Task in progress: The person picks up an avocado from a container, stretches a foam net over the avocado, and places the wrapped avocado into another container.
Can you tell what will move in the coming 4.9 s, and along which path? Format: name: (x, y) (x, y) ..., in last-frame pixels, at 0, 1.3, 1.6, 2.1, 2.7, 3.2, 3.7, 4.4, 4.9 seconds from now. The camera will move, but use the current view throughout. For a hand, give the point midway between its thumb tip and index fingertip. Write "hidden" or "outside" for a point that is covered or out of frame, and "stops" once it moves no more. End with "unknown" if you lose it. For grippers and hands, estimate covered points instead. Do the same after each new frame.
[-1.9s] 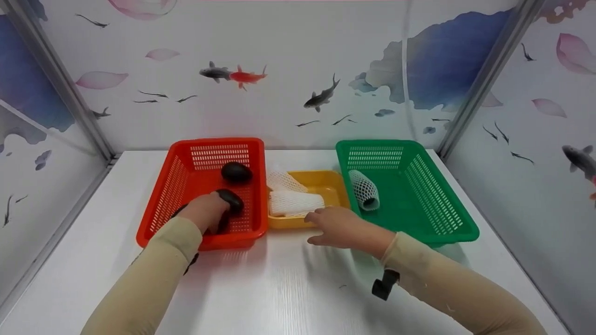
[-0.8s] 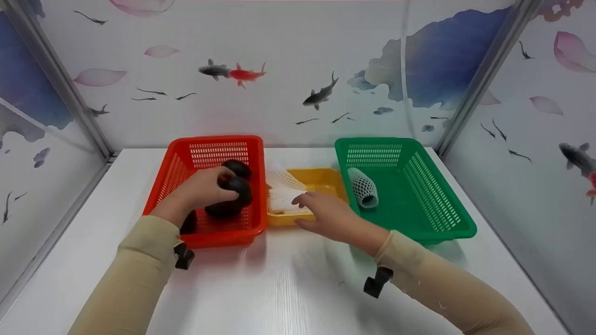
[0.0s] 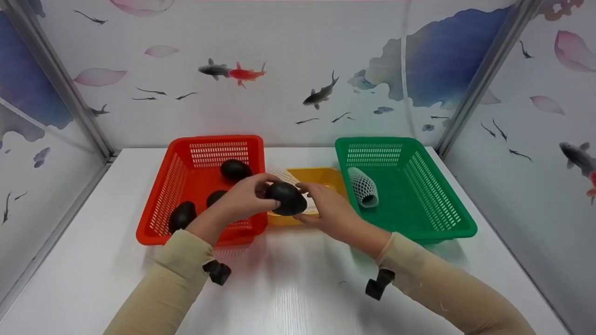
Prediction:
dark avocado: (285, 198) (311, 227) (311, 230) (305, 235) (302, 237) (303, 238) (305, 242) (304, 252) (304, 244)
left hand: (285, 195) (313, 226) (315, 229) (311, 235) (306, 239) (307, 239) (310, 241) stops
right hand: (301, 203) (322, 229) (319, 232) (312, 238) (311, 240) (312, 240) (313, 241) stops

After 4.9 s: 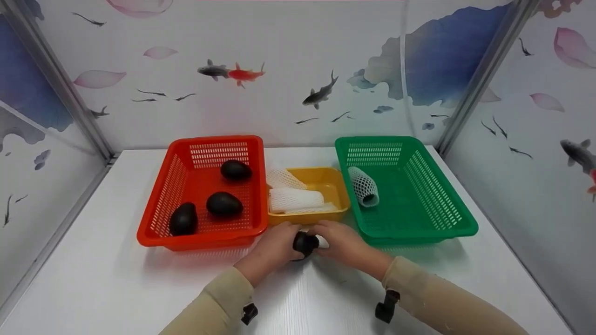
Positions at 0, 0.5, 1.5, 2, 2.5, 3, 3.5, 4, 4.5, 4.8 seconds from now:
dark avocado: (304, 244) (303, 242) (305, 257) (305, 257) (305, 257) (305, 240) (307, 233) stops
left hand: (309, 245) (310, 237) (313, 234) (314, 241) (304, 249) (303, 238) (308, 233) (312, 221) (309, 211) (307, 211)
right hand: (316, 244) (312, 239) (313, 234) (312, 249) (309, 247) (306, 240) (308, 234) (316, 217) (316, 205) (316, 203)

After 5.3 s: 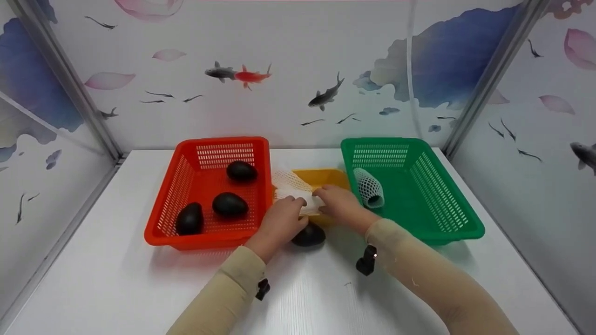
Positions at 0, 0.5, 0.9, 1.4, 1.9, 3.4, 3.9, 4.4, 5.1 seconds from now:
white foam net sleeve: (306, 201) (306, 202) (310, 205) (313, 203) (319, 208) (335, 221) (334, 223) (338, 227) (337, 236)
left hand: (311, 213) (312, 213) (312, 207) (313, 210) (315, 211) (338, 220) (331, 223) (318, 237) (314, 234)
right hand: (321, 205) (321, 204) (324, 204) (331, 207) (340, 212) (341, 221) (346, 225) (348, 230) (348, 238)

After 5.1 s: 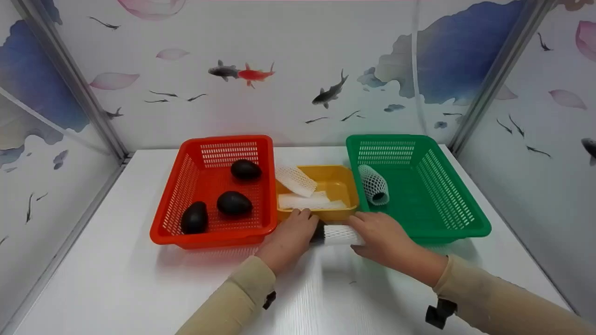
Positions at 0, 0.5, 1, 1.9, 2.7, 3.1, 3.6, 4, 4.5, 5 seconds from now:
dark avocado: (316, 234) (318, 233) (317, 232) (317, 229) (325, 233) (329, 233) (332, 237) (338, 240) stops
white foam net sleeve: (342, 234) (346, 234) (352, 233) (363, 231) (352, 233) (350, 232) (344, 236) (348, 239) stops
left hand: (318, 233) (319, 232) (320, 231) (321, 232) (332, 235) (334, 235) (338, 239) (337, 242) (332, 240) (329, 239)
right hand: (352, 236) (356, 236) (361, 235) (370, 234) (357, 234) (352, 233) (343, 236) (345, 238) (346, 243) (341, 242)

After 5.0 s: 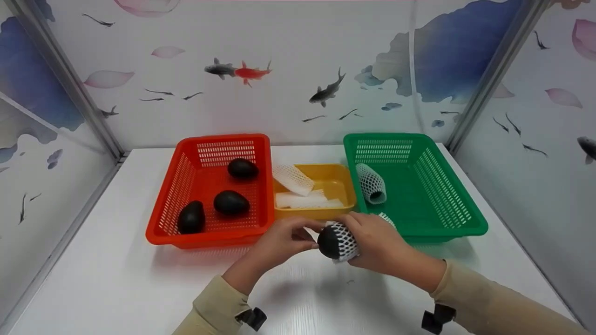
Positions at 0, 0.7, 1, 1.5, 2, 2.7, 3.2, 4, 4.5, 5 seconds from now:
dark avocado: (338, 241) (339, 240) (339, 237) (339, 236) (338, 234) (332, 234) (330, 235) (333, 239) (328, 233) (327, 222)
white foam net sleeve: (347, 241) (342, 239) (340, 237) (339, 236) (338, 234) (333, 234) (332, 235) (333, 239) (328, 233) (327, 222)
left hand: (327, 238) (327, 236) (328, 234) (330, 232) (333, 226) (331, 232) (327, 234) (323, 233) (314, 217) (321, 205)
right hand: (338, 241) (334, 239) (333, 237) (333, 238) (333, 237) (332, 238) (337, 238) (336, 242) (330, 235) (331, 220)

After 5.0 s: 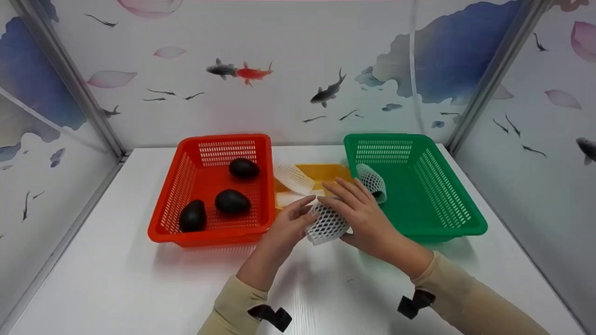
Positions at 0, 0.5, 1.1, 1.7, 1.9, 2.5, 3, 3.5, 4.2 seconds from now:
dark avocado: (328, 221) (326, 197) (319, 190) (321, 187) (321, 190) (324, 191) (353, 190) (391, 185) (403, 178)
white foam net sleeve: (328, 221) (327, 194) (319, 188) (321, 185) (321, 187) (324, 189) (353, 188) (391, 184) (402, 177)
left hand: (321, 204) (318, 192) (316, 191) (306, 186) (304, 190) (312, 194) (344, 202) (381, 214) (398, 238)
right hand: (331, 219) (349, 192) (338, 191) (338, 188) (341, 191) (345, 191) (358, 184) (399, 173) (407, 165)

